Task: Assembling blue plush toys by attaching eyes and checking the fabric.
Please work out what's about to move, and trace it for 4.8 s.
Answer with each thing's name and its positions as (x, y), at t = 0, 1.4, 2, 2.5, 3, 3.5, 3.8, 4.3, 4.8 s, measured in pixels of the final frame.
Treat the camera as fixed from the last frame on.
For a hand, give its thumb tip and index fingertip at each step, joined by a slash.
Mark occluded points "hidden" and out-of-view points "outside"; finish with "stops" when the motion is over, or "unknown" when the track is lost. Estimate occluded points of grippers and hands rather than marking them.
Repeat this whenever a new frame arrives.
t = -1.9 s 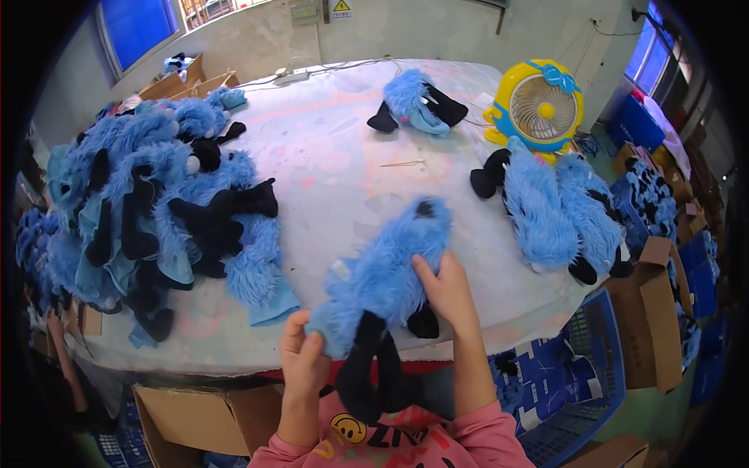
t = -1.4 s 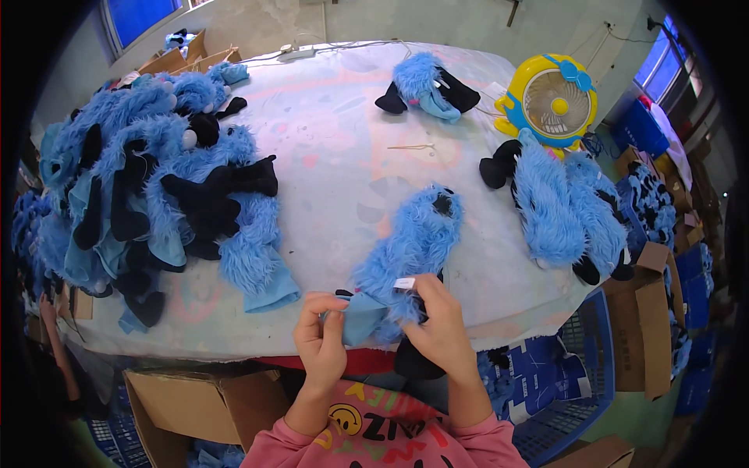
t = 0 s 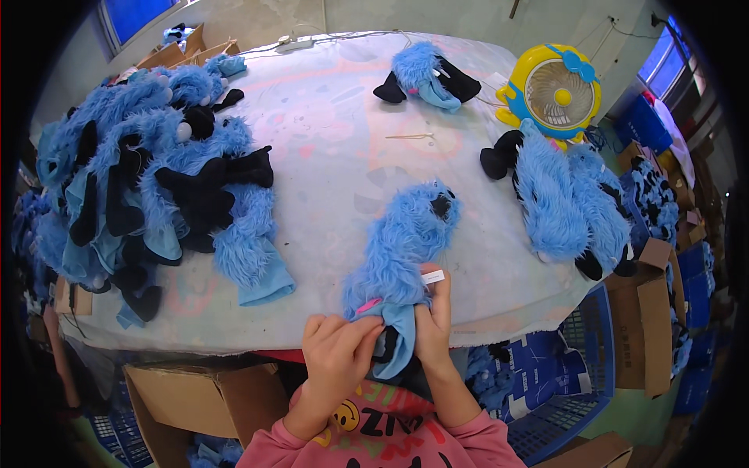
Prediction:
left hand: (374, 343)/(378, 323) (305, 320)/(304, 309) (391, 373)/(385, 352) (363, 354)/(361, 338) (353, 338)/(356, 324) (352, 318)/(357, 307) (352, 319)/(355, 306) (369, 340)/(359, 314) (370, 344)/(357, 313)
right hand: (412, 301)/(418, 262) (417, 304)/(420, 263) (420, 283)/(417, 260) (412, 274)/(412, 249) (425, 319)/(428, 278) (393, 303)/(381, 298) (393, 297)/(381, 293) (393, 294)/(381, 290) (388, 294)/(376, 290)

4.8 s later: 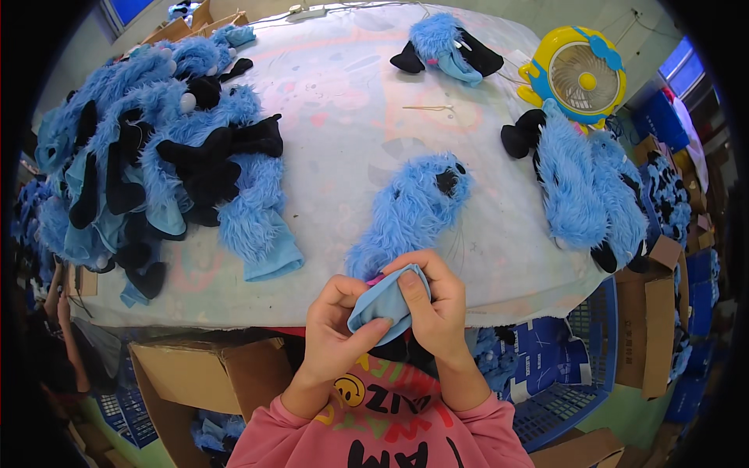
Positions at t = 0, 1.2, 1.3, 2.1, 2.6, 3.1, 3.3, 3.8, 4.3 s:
blue furry plush toy with black limbs: (404, 228) (410, 234) (411, 237) (411, 225) (399, 226) (382, 226) (390, 224) (409, 211) (399, 217)
left hand: (382, 326)/(370, 293) (368, 339)/(366, 330) (385, 350)/(388, 346) (371, 347)/(353, 331) (334, 325)/(330, 310) (291, 306)/(301, 305) (297, 300)/(307, 300) (366, 282)/(372, 286) (322, 271)/(334, 272)
right hand: (403, 274)/(391, 269) (412, 331)/(411, 339) (426, 340)/(429, 347) (415, 343)/(417, 343) (401, 318)/(398, 311) (351, 293)/(345, 284) (357, 285)/(352, 279) (420, 258)/(407, 241) (428, 111)/(440, 115)

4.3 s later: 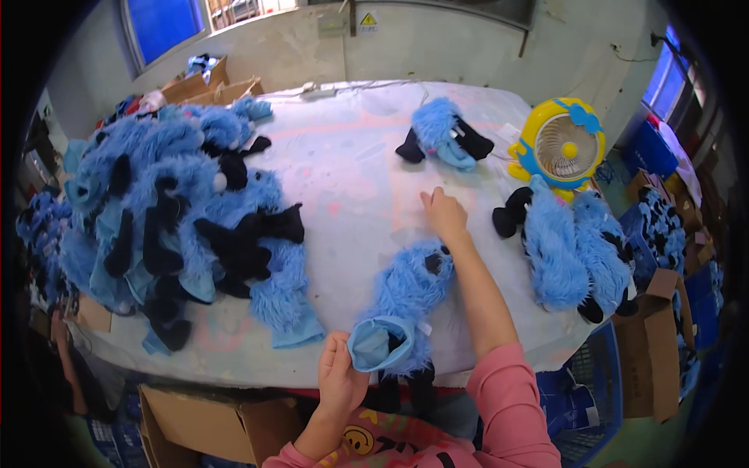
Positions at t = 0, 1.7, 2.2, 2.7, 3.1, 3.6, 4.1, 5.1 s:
wooden cotton swab: hidden (423, 368) (440, 355) (426, 364) (418, 373) (432, 366) (420, 370) (418, 371)
left hand: (342, 342)/(351, 342) (373, 369)/(377, 362) (375, 372)/(380, 365) (373, 366)/(380, 360) (374, 366)/(383, 361) (372, 367)/(380, 359) stops
right hand: (426, 198)/(437, 199) (425, 369)/(428, 366) (428, 371)/(432, 372) (422, 373)/(428, 376) (418, 372)/(424, 373) (423, 373)/(429, 371) (422, 376)/(420, 372) (423, 376)/(422, 375)

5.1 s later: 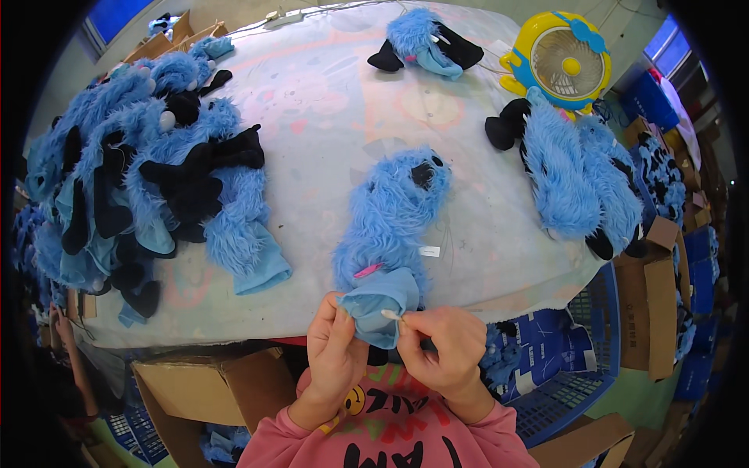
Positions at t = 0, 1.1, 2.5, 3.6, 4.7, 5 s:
blue furry plush toy with black limbs: (387, 230) (386, 231) (382, 235) (368, 240) stops
wooden cotton swab: (401, 318) (411, 320) (433, 346) (380, 340) (342, 354) (446, 250)
left hand: (342, 315)/(351, 298) (336, 312)/(347, 295) (365, 353)/(364, 350) (315, 343)/(300, 341) (277, 333)/(258, 318) (259, 336)/(238, 306)
right hand: (410, 323)/(408, 322) (418, 318)/(419, 317) (413, 350)/(408, 336) (372, 333)/(368, 327) (353, 332)/(350, 327) (435, 253)/(437, 236)

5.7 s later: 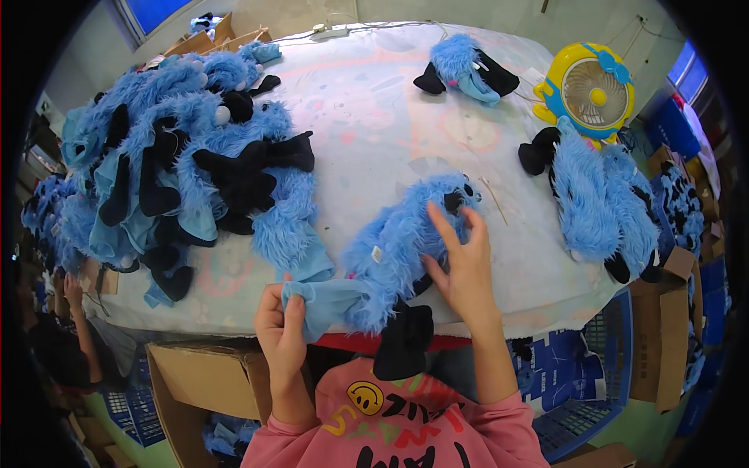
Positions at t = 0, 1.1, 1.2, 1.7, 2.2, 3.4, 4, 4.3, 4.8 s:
blue furry plush toy with black limbs: (396, 255) (290, 258) (150, 220) (136, 113) stops
blue furry plush toy with black limbs: hidden hidden hidden hidden (509, 359) (488, 360) (522, 370) (538, 342) (489, 250)
left hand: (306, 302)/(302, 294) (262, 255)/(266, 241) (121, 227)/(118, 215) (158, 132)/(154, 117) (349, 136)/(359, 95) (546, 276)/(557, 271) (422, 315)/(449, 292) (343, 325)/(359, 307) (366, 338)/(371, 331)
right hand: (439, 247)/(442, 214) (438, 294)/(449, 252) (484, 291)/(491, 256) (554, 340)/(561, 323) (468, 395)/(469, 394) (471, 362)/(471, 365) (523, 386)/(524, 389) (545, 379)/(551, 380) (497, 253)/(507, 254)

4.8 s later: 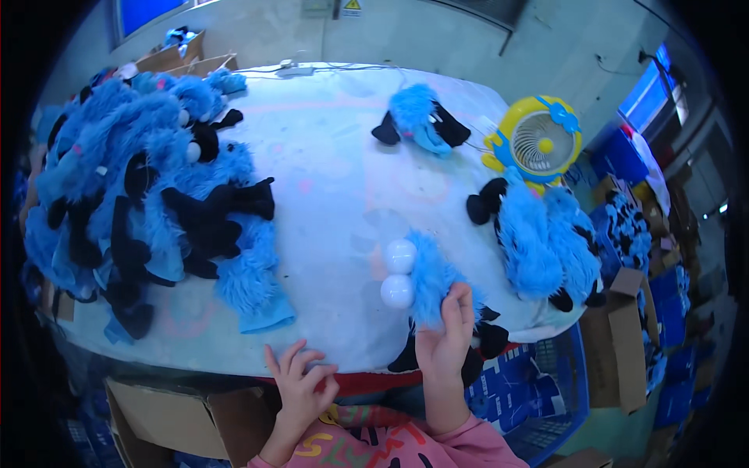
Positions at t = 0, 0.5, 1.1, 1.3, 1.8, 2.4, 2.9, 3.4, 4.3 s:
blue furry plush toy with black limbs: (435, 292) (396, 323) (376, 375) (375, 375) (367, 360) (376, 367) (373, 375) (361, 362) (372, 365)
left hand: (325, 378)/(331, 372) (349, 336)/(330, 285) (369, 356)/(345, 292) (370, 355)/(353, 298) (356, 314)/(347, 290) (362, 346)/(356, 326) (385, 374)/(374, 364) (358, 328)/(350, 330) (359, 338)/(358, 347)
right hand: (446, 299)/(454, 299) (424, 330)/(415, 318) (389, 352)/(396, 319) (389, 338)/(392, 326) (376, 309)/(379, 299) (384, 355)/(387, 330) (392, 367)/(386, 333) (386, 339)/(384, 304) (393, 330)/(409, 288)

